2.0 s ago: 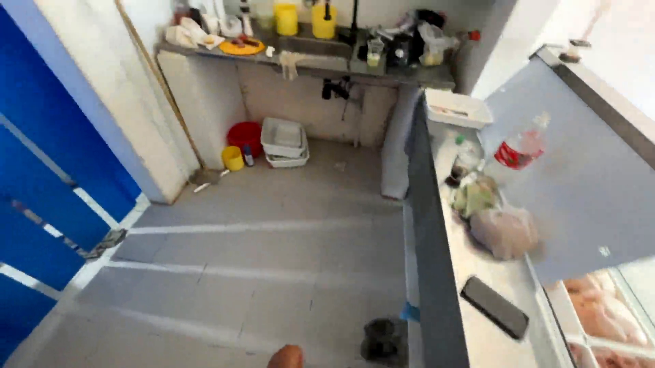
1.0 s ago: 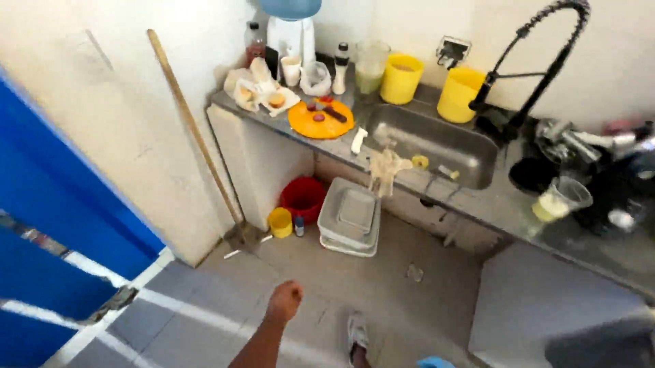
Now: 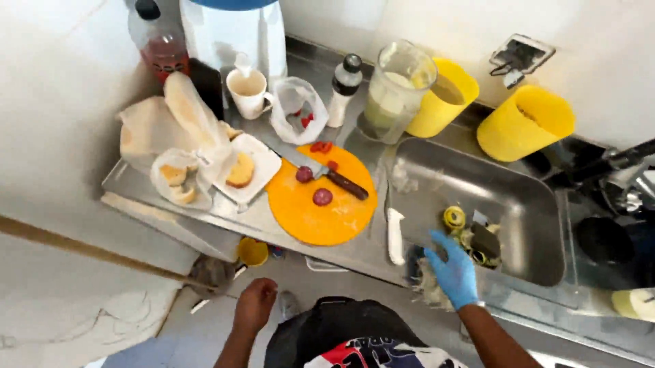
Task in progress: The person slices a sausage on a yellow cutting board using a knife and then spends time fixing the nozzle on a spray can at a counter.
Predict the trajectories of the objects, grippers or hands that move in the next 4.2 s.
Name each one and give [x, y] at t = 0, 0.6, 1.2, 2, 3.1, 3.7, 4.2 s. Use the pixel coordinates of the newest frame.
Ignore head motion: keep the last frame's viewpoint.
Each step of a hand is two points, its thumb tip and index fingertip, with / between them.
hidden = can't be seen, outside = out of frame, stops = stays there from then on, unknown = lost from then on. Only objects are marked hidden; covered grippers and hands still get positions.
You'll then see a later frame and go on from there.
large knife with brown wooden handle: [323, 171] [332, 170] [421, 245] [445, 304] [330, 283] [298, 272] [291, 271]
small white spray nozzle: hidden [275, 273] [320, 235] [378, 272] [265, 228] hidden hidden
left hand: [275, 291]/[275, 286] [273, 277]/[275, 270] [318, 234]/[317, 230] [374, 270]/[377, 266] [260, 232]/[263, 226] [264, 226]/[266, 225] [265, 226]/[267, 222]
right hand: [428, 251]/[432, 233] [372, 201]/[371, 201] [426, 293]/[436, 288] [438, 348]/[437, 350] [343, 328]/[345, 325] [311, 318]/[318, 321] [305, 322]/[314, 322]

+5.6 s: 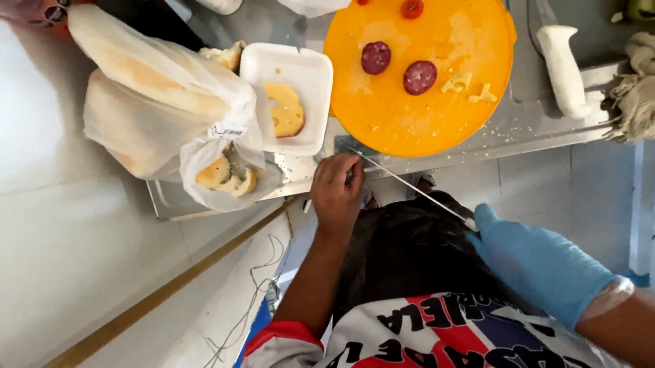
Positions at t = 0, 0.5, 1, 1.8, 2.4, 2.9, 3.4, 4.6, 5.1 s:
large knife with brown wooden handle: [420, 192] [417, 187] [416, 184] [416, 177] [410, 178] [413, 177] [410, 176] [407, 175] [457, 164]
small white spray nozzle: [359, 154] [358, 155] [358, 158] hidden hidden hidden hidden hidden [372, 159]
left hand: [358, 160]/[356, 159] [355, 160]/[353, 155] [356, 159]/[354, 165] [360, 156]/[358, 159] [358, 153]/[357, 151] [377, 161]/[374, 169] [371, 154]/[369, 151] [370, 154]/[369, 153] [369, 164]/[365, 160]
right hand: [472, 244]/[490, 238] [470, 239]/[487, 229] [480, 242]/[488, 228] [469, 244]/[486, 232] [461, 243]/[470, 232] [473, 233]/[466, 225] [449, 226]/[467, 227] [448, 229]/[460, 225] [485, 234]/[504, 235]

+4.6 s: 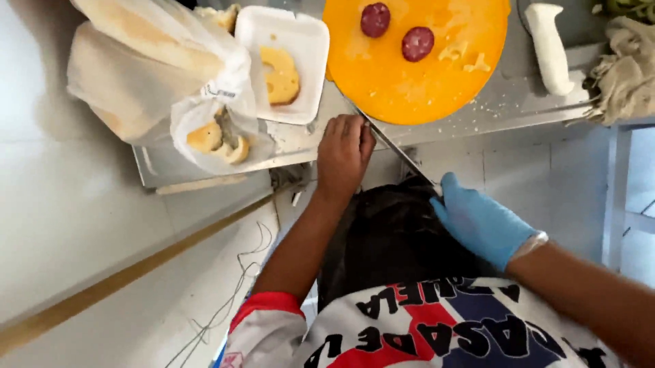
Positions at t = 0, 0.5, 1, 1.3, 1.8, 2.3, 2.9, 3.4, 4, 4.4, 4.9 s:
large knife with brown wooden handle: [399, 152] [448, 138] [455, 165] [509, 93] [475, 107] [484, 111] [465, 107] [412, 153] [403, 163] stops
small white spray nozzle: hidden [366, 131] [392, 154] [436, 192] [422, 218] [417, 220] [401, 208] [365, 129] stops
left hand: [365, 125]/[364, 124] [364, 136]/[360, 132] [390, 157]/[386, 155] [425, 191]/[428, 193] [416, 214]/[417, 211] [416, 225]/[419, 216] [400, 212]/[399, 207] [362, 131]/[361, 129] stops
right hand: [438, 204]/[449, 201] [475, 206]/[492, 207] [481, 228]/[494, 225] [463, 206]/[467, 167] [429, 214]/[432, 207] [422, 215]/[447, 205] [418, 206]/[432, 195] [448, 211]/[454, 198] [446, 216]/[449, 208] [449, 216]/[455, 211] [444, 218]/[453, 219]

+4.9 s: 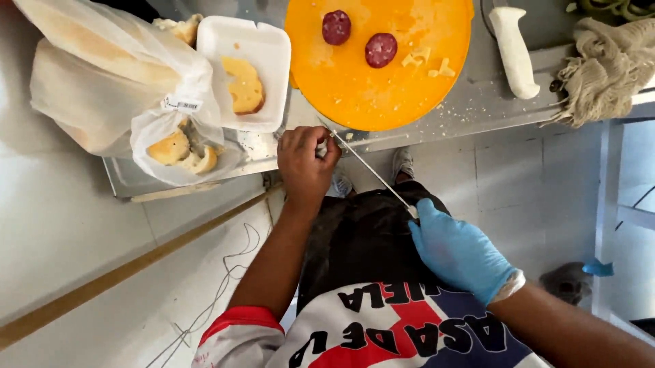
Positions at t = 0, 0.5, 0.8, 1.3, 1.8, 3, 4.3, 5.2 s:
large knife with brown wooden handle: [372, 172] [368, 168] [368, 167] [370, 155] [377, 140] [354, 89] [347, 117] hidden
small white spray nozzle: [333, 134] [333, 132] [331, 130] hidden hidden hidden [345, 178] outside
left hand: [328, 139]/[327, 134] [330, 138]/[327, 135] [330, 137]/[326, 132] [341, 126]/[338, 122] [352, 124]/[350, 122] [327, 132]/[327, 140] [341, 189]/[336, 155] outside
right hand: [414, 224]/[424, 225] [436, 217]/[429, 219] [441, 220]/[428, 217] [446, 208]/[434, 208] [433, 201]/[431, 195] [395, 148]/[411, 144] [402, 176]/[405, 149] outside

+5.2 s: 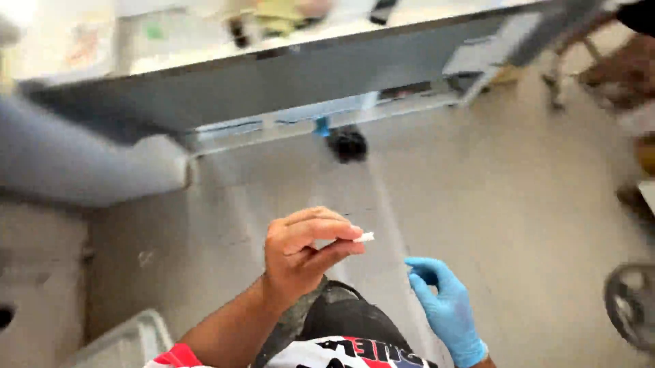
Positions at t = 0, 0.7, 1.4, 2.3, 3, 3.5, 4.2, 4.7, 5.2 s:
small white spray nozzle: [364, 237] [647, 68] outside outside outside outside outside outside outside
left hand: [363, 245]/[357, 236] [646, 66]/[636, 65] outside outside outside outside outside outside outside
right hand: [414, 276]/[409, 263] [614, 110]/[629, 96] outside outside outside outside outside outside outside

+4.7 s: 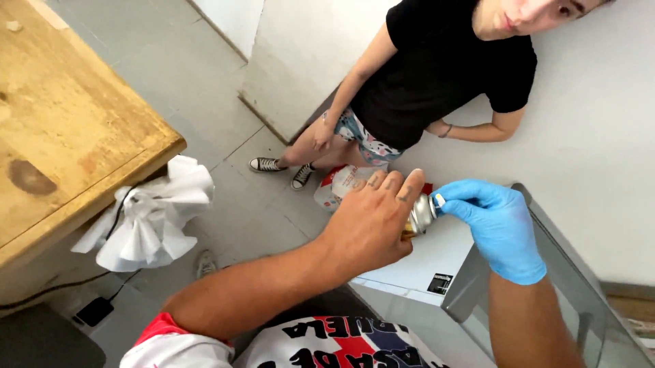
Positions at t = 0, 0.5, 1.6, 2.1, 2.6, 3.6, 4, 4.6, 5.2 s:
small white spray nozzle: [439, 200] [442, 190] [439, 191] [434, 202] [432, 202] [420, 211] [415, 209] [379, 239] hidden
gold and silver spray can: [417, 217] [412, 203] [407, 206] [401, 217] [396, 219] [393, 226] [394, 226] [399, 247] [379, 256]
left hand: [401, 235]/[420, 177] [399, 226]/[413, 164] [395, 227]/[407, 172] [395, 247]/[402, 187] [392, 250]/[398, 188] [387, 254]/[399, 192] [390, 243]/[413, 179] [389, 270]/[392, 227] [353, 234]/[353, 229]
right hand: [441, 201]/[439, 196] [442, 189]/[438, 185] [440, 194]/[438, 184] [436, 201]/[432, 194] [434, 205]/[432, 196] [421, 211]/[424, 207] [415, 214]/[418, 207] [383, 237]/[382, 227] [327, 301]/[324, 244]

